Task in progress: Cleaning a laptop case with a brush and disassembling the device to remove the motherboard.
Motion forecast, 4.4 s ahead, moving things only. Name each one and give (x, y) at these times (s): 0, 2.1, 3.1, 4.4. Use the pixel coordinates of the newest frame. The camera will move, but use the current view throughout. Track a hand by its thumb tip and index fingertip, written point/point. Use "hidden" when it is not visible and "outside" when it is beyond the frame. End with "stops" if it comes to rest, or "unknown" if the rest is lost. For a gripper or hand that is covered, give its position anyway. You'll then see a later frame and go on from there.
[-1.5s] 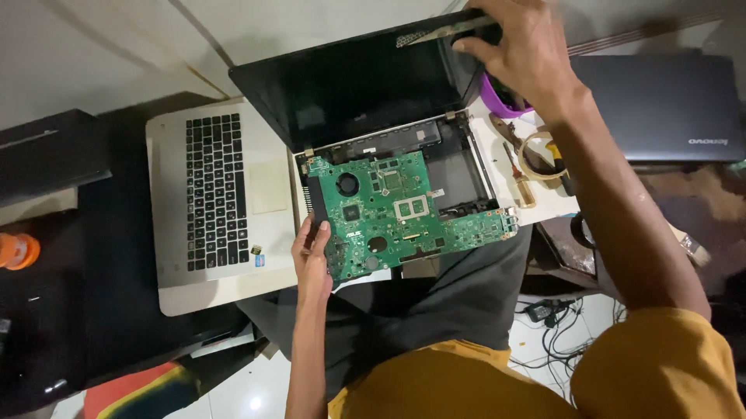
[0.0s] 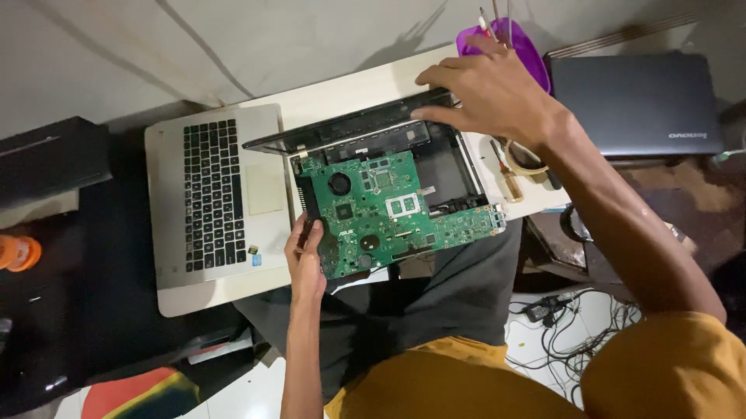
green laptop motherboard: (382, 214) hidden (383, 240) (375, 245)
black laptop chassis with screen: (379, 134) (679, 48) (671, 61) (645, 67)
right hand: (418, 116)/(426, 79) outside (693, 131)/(670, 136) (666, 121)/(642, 127)

